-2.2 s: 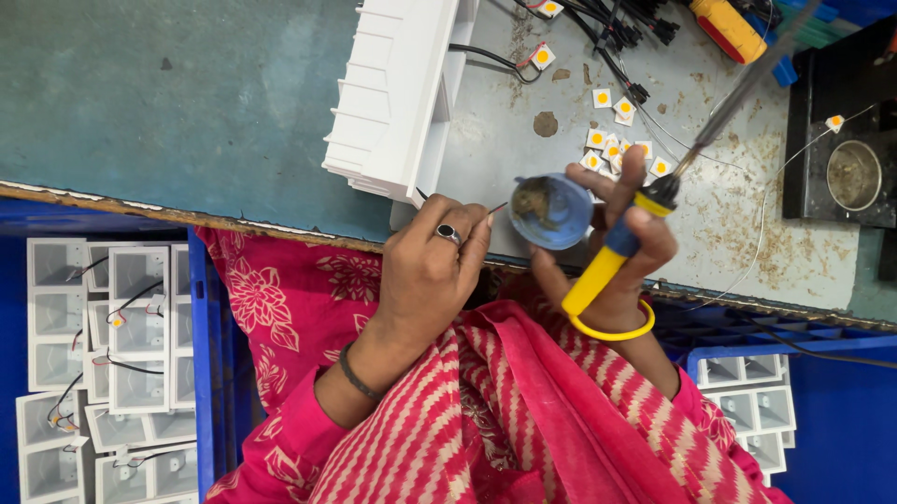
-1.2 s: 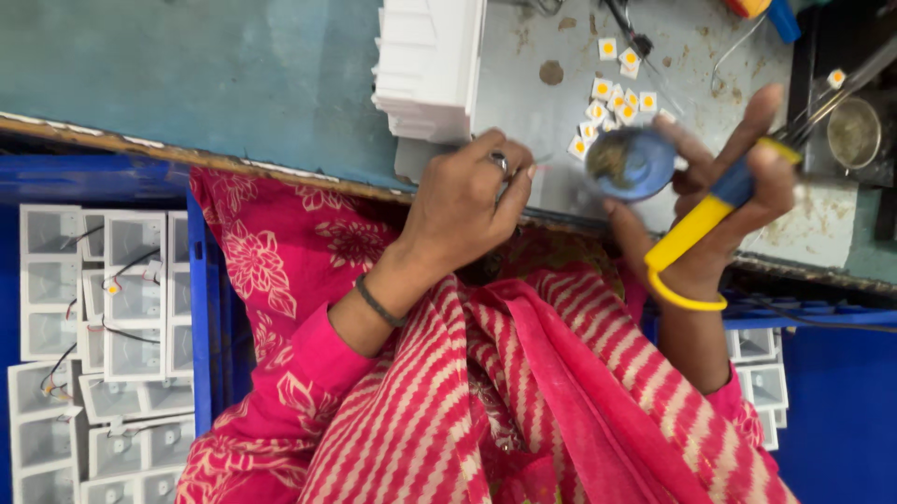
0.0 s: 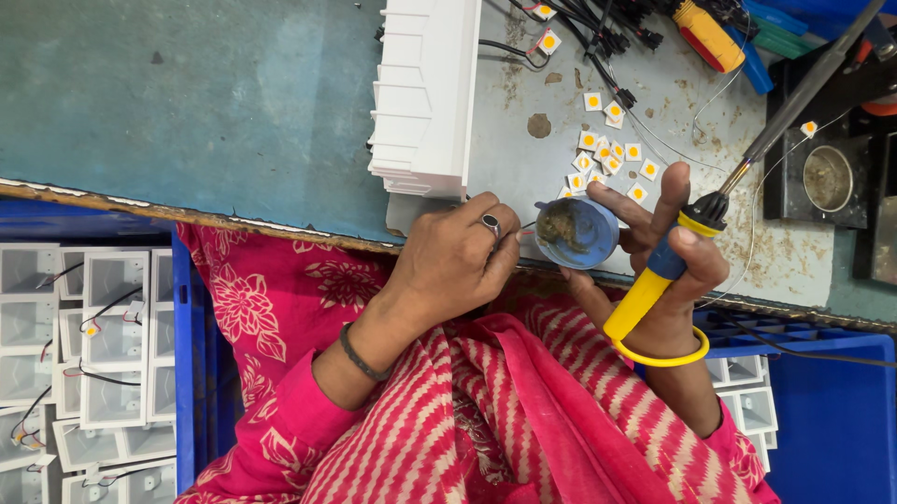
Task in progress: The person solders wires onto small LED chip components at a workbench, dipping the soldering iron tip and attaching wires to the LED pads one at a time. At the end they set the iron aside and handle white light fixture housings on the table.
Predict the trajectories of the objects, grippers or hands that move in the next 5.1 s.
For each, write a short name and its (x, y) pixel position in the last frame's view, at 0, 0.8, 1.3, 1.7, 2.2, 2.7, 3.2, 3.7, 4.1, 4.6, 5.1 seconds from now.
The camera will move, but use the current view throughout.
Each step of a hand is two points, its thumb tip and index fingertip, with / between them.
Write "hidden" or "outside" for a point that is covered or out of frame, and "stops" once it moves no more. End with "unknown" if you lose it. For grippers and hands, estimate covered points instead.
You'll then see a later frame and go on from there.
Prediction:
yellow and blue soldering iron: (691, 234) (801, 246) (682, 234) (634, 212) (600, 213) (588, 215) (611, 216) (825, 301) (841, 298) (841, 284) (746, 302)
small blue flux cup: (576, 232) (706, 204) (728, 211) stops
black lead wire with red tip: (516, 230) (517, 226) (505, 235) (503, 241) (494, 249) (456, 212) (455, 213) (451, 211) (439, 206) (446, 210) (456, 212)
white and yellow LED chip: (569, 204) (569, 204) (569, 204) (569, 204) (569, 204) (541, 205) (538, 209) (536, 210) (546, 211) (539, 212) (530, 210)
left hand: (515, 240)/(510, 232) (514, 232)/(512, 230) (506, 241)/(503, 235) (504, 245)/(496, 238) (501, 253)/(491, 246) (497, 257)/(490, 244) (496, 250)/(495, 237) (495, 254)/(494, 240) (489, 257)/(493, 237) (493, 257)/(497, 235) (499, 252)/(495, 240)
right hand: (563, 266)/(663, 241) (663, 233)/(813, 222) (607, 245)/(666, 224) (557, 235)/(600, 216) (545, 240)/(580, 209) (526, 241)/(569, 206) (545, 232)/(591, 203) (849, 336)/(841, 299) (878, 298)/(851, 291) (889, 286)/(861, 268) (711, 288)/(708, 275)

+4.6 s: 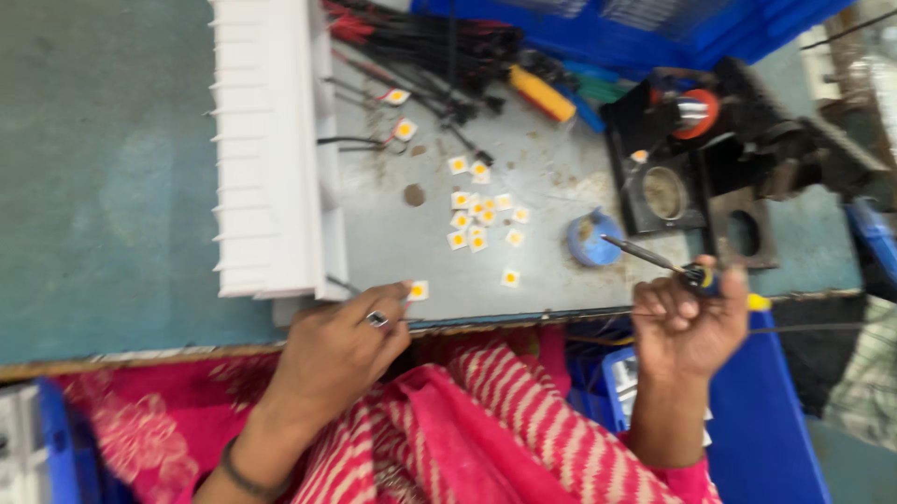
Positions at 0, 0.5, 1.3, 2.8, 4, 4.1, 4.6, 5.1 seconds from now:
yellow and blue soldering iron: (701, 280) (624, 324) (572, 325) (700, 213) (675, 211) (673, 210) (681, 213) (601, 320)
right hand: (734, 275)/(710, 266) (593, 317)/(591, 303) (532, 318)/(538, 303) (684, 201)/(680, 196) (655, 207)/(654, 205) (651, 203)/(652, 201) (661, 205)/(662, 205) (566, 311)/(574, 298)

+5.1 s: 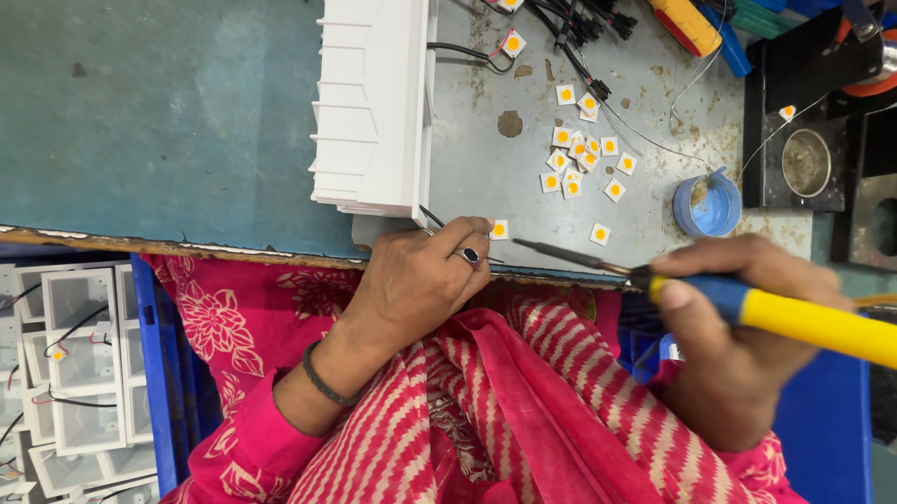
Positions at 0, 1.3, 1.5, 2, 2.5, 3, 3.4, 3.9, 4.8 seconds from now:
yellow and blue soldering iron: (708, 297) (664, 287) (664, 287) (662, 288) (678, 286) (614, 250) (564, 208) (541, 211) (551, 203)
black lead wire with red tip: (433, 218) (439, 219) (439, 217) (440, 219) (438, 218) (436, 217) (429, 202) (428, 199) (416, 196)
white and yellow LED chip: (499, 230) (501, 228) (501, 227) (501, 227) (499, 229) (501, 228) (507, 236) (497, 232) (481, 225)
left hand: (483, 256)/(476, 246) (483, 255)/(476, 250) (484, 256)/(476, 249) (482, 256)/(477, 249) (483, 257)/(476, 252) (478, 259)/(472, 252) (476, 252)/(479, 235) stops
right hand: (668, 280)/(677, 268) (616, 270)/(620, 255) (613, 272)/(618, 256) (614, 270)/(619, 255) (629, 272)/(639, 257) (589, 269)/(597, 230) (531, 226)/(537, 219) (495, 231)/(511, 213) (494, 227)/(528, 201)

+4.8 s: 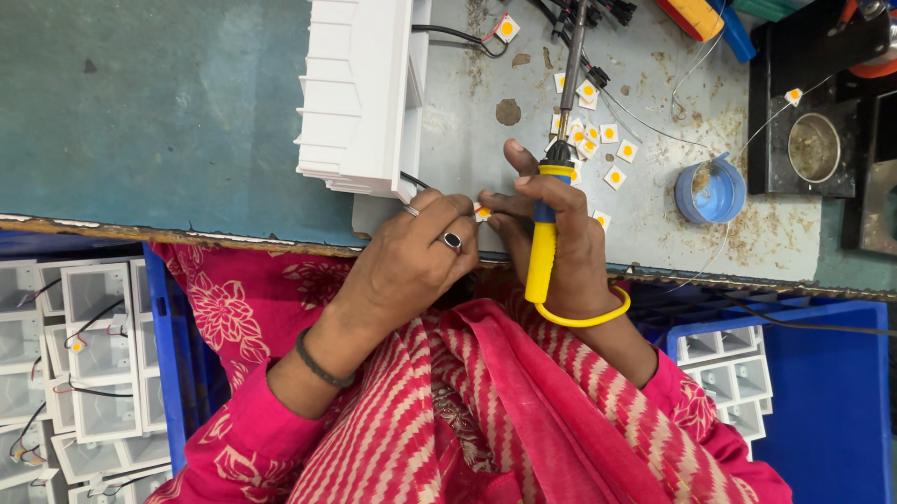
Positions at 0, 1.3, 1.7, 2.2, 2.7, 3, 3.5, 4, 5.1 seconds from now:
yellow and blue soldering iron: (552, 189) (736, 266) (670, 265) (658, 271) (649, 264) (651, 255) (658, 258) (646, 257) (727, 245)
right hand: (496, 215)/(529, 187) (715, 253)/(724, 232) (622, 253)/(635, 235) (610, 262)/(622, 236) (599, 260)/(606, 232) (599, 251)/(603, 229) (610, 252)/(618, 228) (598, 251)/(606, 230) (709, 250)/(724, 203)

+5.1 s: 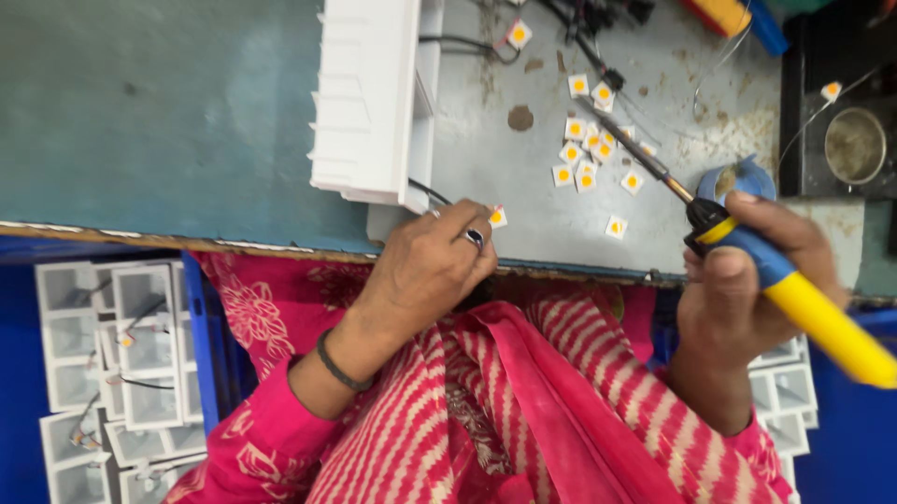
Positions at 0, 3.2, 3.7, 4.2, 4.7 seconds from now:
yellow and blue soldering iron: (750, 255) hidden (667, 254) (609, 263) (608, 243)
left hand: (486, 241)/(473, 243) outside unknown

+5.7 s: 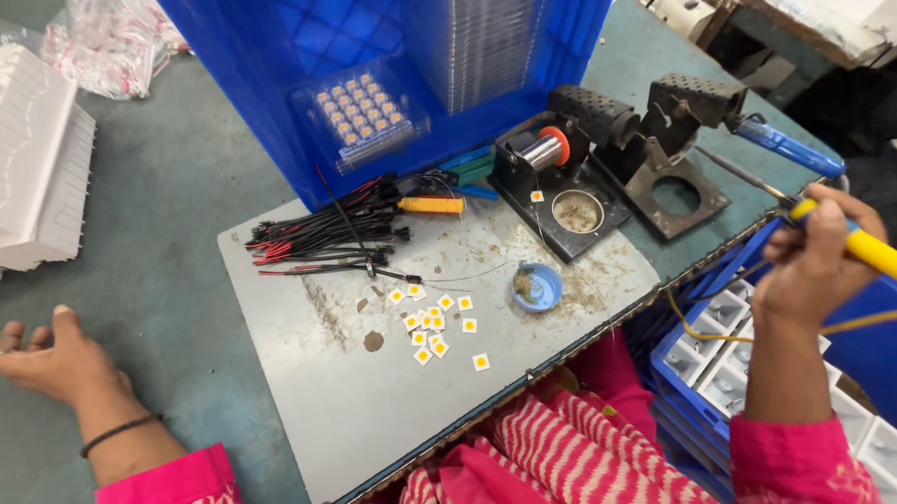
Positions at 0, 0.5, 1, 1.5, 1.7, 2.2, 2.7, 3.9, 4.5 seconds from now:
yellow and blue soldering iron: (827, 224) (693, 151) hidden hidden hidden hidden hidden hidden hidden
empty white three-compartment housing: (31, 140) (31, 140) (31, 140) (31, 140) (31, 140) (2, 137) (150, 170) (138, 264) (232, 289)
left hand: (59, 289)/outside (85, 278)/outside (84, 266)/outside outside outside outside outside/(76, 211) outside (200, 319)/(135, 310)
right hand: (826, 214)/(815, 206) (678, 134)/(673, 124) (577, 175)/(569, 158) (348, 204)/(331, 186) (60, 201)/outside (32, 184)/outside (156, 229)/(124, 123) (167, 296)/(166, 273) (181, 275)/(202, 296)

